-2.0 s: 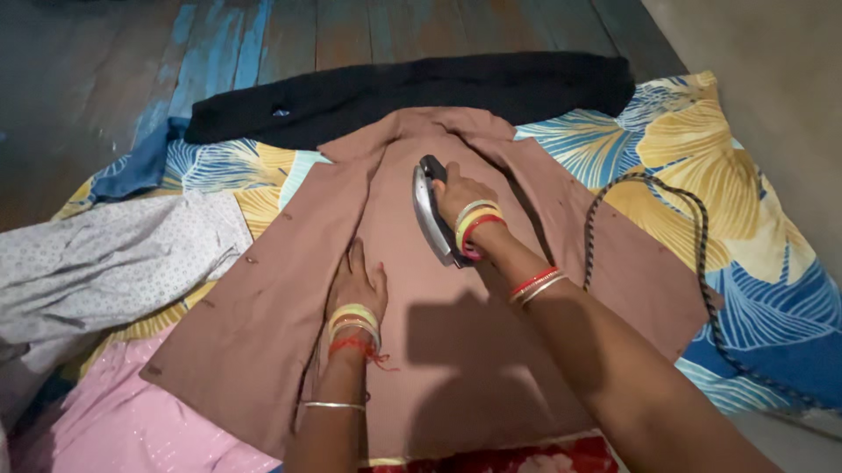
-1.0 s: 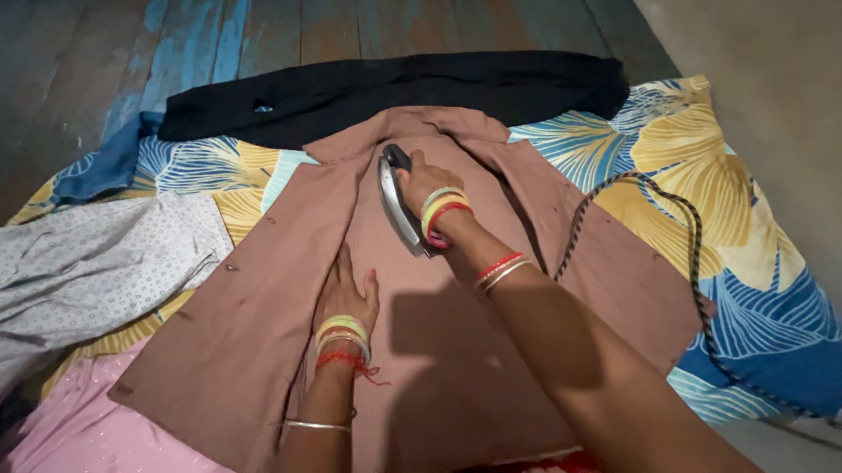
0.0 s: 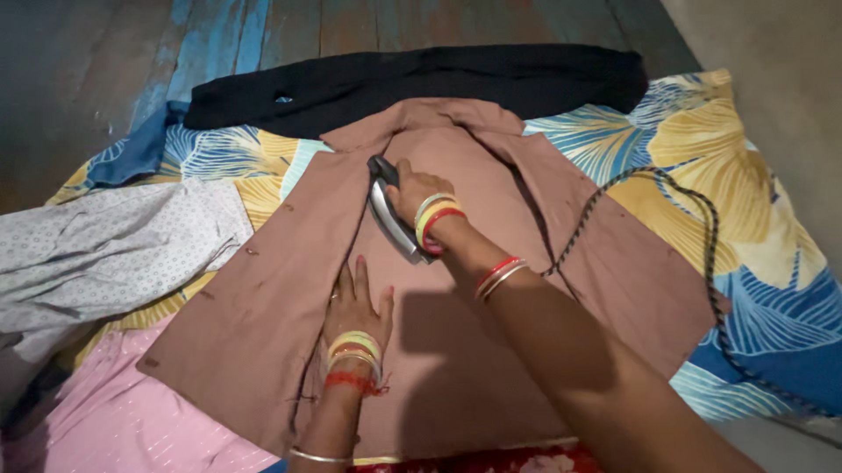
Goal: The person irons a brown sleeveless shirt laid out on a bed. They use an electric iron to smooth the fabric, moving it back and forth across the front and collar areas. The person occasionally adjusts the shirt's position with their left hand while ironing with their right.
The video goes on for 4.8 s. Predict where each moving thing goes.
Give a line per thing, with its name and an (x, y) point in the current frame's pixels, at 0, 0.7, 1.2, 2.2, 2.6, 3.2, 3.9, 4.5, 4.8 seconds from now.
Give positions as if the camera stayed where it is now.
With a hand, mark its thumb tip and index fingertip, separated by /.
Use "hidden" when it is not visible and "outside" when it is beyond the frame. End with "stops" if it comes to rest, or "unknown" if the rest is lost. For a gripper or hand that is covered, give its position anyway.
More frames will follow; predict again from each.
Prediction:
black and silver electric iron: (395, 210) (386, 211) (378, 264) (405, 357) (416, 393) (483, 391) (490, 288) (498, 290) (481, 239)
brown sleeveless shirt: (432, 282) (432, 282) (459, 282) (471, 280) (468, 283) (455, 283) stops
left hand: (390, 289)/(355, 254) (364, 283)/(344, 257) (286, 286)/(316, 256) (287, 248)/(336, 248) (314, 247)/(349, 250) (393, 281)/(370, 261) (404, 287)/(369, 258) (413, 278)/(375, 251) (425, 273)/(389, 244)
right hand: (387, 188)/(402, 174) (379, 189)/(391, 171) (368, 246)/(381, 227) (397, 351)/(394, 323) (409, 393)/(395, 363) (497, 396)/(479, 368) (488, 274)/(491, 251) (499, 274)/(510, 254) (479, 215)/(495, 203)

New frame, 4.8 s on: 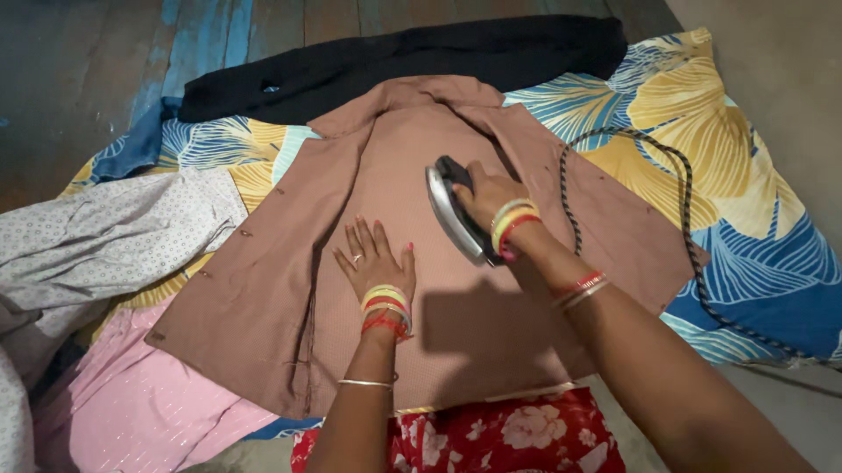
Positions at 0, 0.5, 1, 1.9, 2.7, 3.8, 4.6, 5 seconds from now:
black and silver electric iron: (459, 210) (481, 231) (474, 168) (589, 175) (642, 55) (615, 105) stops
brown sleeveless shirt: (428, 248) (428, 248) (428, 248) (438, 248) (471, 236) (463, 250) (445, 258) (443, 257)
left hand: (408, 246)/(373, 220) (404, 244)/(377, 226) (410, 237)/(390, 216) (278, 247)/(264, 238) (415, 263)/(400, 253) (479, 292)/(464, 277) (440, 242)/(450, 236) (448, 259)/(433, 231)
right hand: (456, 186)/(472, 175) (483, 203)/(500, 197) (474, 133)/(492, 133) (616, 136)/(616, 145) (670, 32)/(694, 18) (652, 229)/(666, 221) (490, 306)/(493, 299) (468, 367)/(456, 338)

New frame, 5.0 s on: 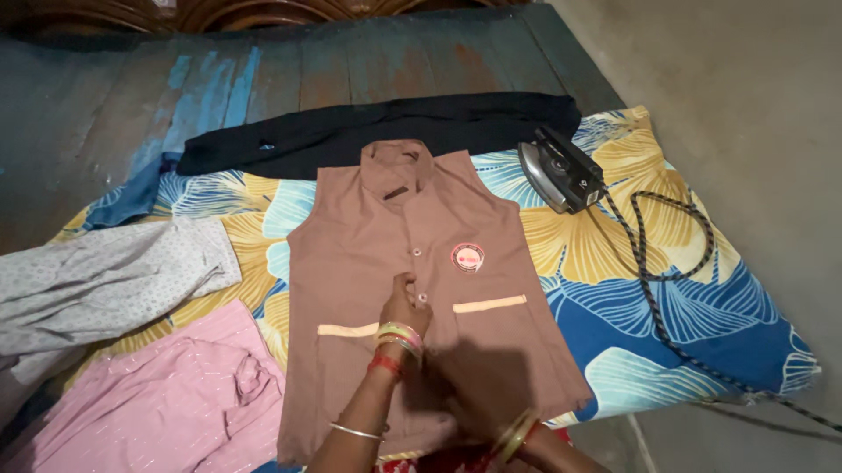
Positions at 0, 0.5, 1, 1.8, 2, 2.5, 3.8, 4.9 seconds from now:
brown sleeveless shirt: (421, 297) (419, 293) (419, 291) (418, 297) (419, 295) (419, 295) (408, 261) (405, 262)
left hand: (425, 300)/(412, 275) (418, 301)/(426, 280) (421, 283)/(414, 258) (419, 250)/(412, 227) (417, 247)/(407, 221) (422, 244)/(408, 215) (379, 148)/(368, 147) (377, 156)/(377, 158)
right hand: (446, 398)/(435, 371) (494, 439)/(470, 392) (468, 440)/(444, 396) (459, 348)/(454, 308) (455, 302)/(455, 273) (454, 225)/(461, 201) (417, 156)/(426, 141) (426, 153)/(421, 154)

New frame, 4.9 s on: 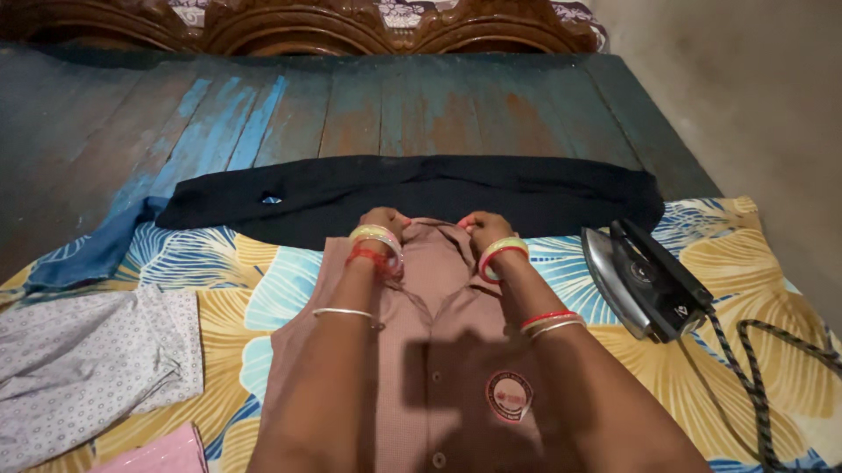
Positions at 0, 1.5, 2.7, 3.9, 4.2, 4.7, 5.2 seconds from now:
left hand: (405, 226)/(405, 227) (371, 259)/(363, 254) (402, 269)/(390, 264) (375, 228)/(377, 211) (419, 263)/(410, 236) (458, 282)/(444, 276) (454, 286)/(449, 264)
right hand: (468, 226)/(461, 226) (482, 249)/(488, 232) (464, 281)/(459, 262) (415, 299)/(408, 296) (497, 243)/(491, 237) (465, 234)/(450, 229) (481, 229)/(467, 206)

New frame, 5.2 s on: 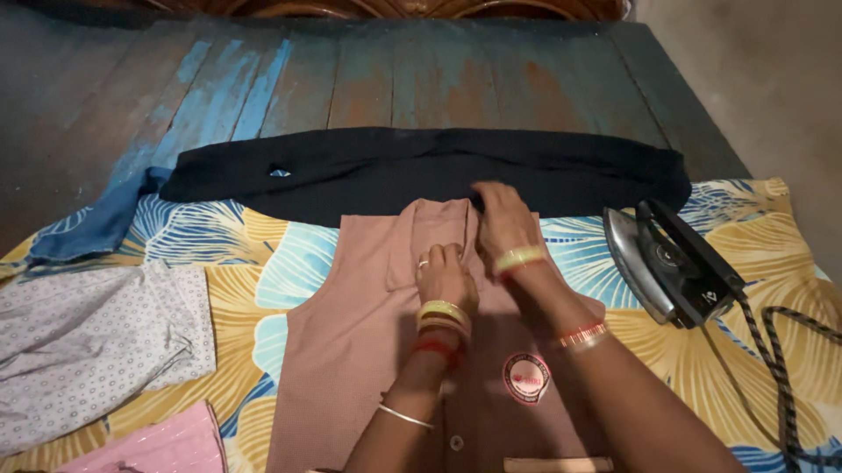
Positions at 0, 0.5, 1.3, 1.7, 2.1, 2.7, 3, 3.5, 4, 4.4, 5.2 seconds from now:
black and silver electric iron: (671, 264) (671, 264) (671, 264) (671, 264) (671, 264) (649, 264) (656, 257) (520, 268) (472, 246) (479, 264) (470, 261)
brown sleeveless shirt: (445, 355) (448, 361) (449, 358) (450, 359) (449, 365) (449, 365) (449, 365) (449, 365) (449, 365) (449, 365) (439, 375)
left hand: (464, 270)/(459, 248) (454, 313)/(429, 268) (461, 318)/(446, 289) (445, 317)/(437, 285) (445, 319)/(437, 286) (494, 321)/(489, 272) (489, 319)/(471, 274) (451, 326)/(430, 287) (438, 321)/(417, 284) (438, 322)/(417, 286) (386, 248)/(401, 222)
right hand: (493, 212)/(479, 188) (472, 296)/(476, 252) (463, 284)/(459, 268) (465, 308)/(448, 277) (465, 297)/(479, 256) (670, 243)/(698, 224) (671, 239)/(697, 230) (538, 244)/(561, 224) (478, 223)/(498, 208) (483, 245)/(504, 228) (473, 242)/(493, 225)

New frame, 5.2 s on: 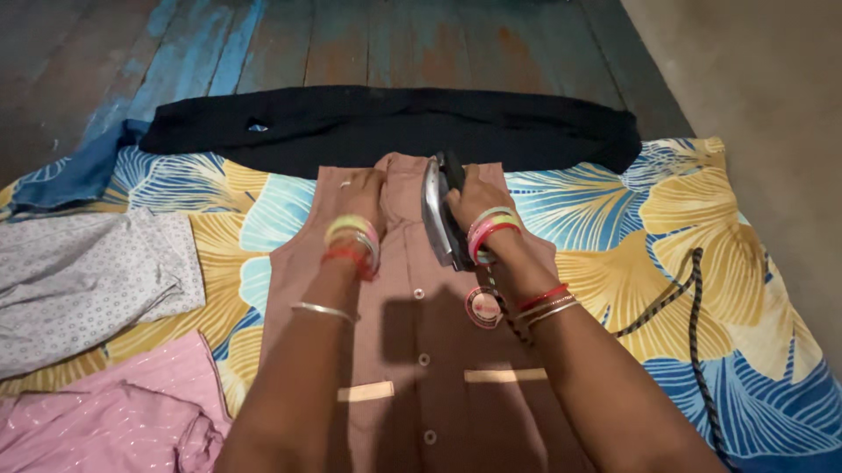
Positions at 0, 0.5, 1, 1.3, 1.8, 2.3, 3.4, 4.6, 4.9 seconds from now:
black and silver electric iron: (449, 212) (446, 216) (447, 221) (392, 219) (385, 201) (382, 200) (449, 205) (489, 265) (486, 261)
brown sleeveless shirt: (421, 309) (425, 317) (425, 317) (425, 317) (425, 317) (425, 317) (433, 310) (427, 343) (427, 343)
left hand: (370, 201)/(384, 177) (390, 201)/(388, 172) (375, 264)/(368, 231) (356, 255)/(336, 221) (341, 253)/(329, 233) (337, 253)/(331, 235) (396, 188)/(404, 170) (401, 273)/(384, 240) (404, 274)/(392, 244)
right hand: (452, 193)/(470, 178) (449, 194)/(468, 181) (453, 199)/(467, 182) (395, 198)/(407, 168) (388, 183)/(400, 173) (383, 178)/(398, 168) (457, 185)/(472, 175) (496, 242)/(517, 229) (492, 241)/(513, 227)

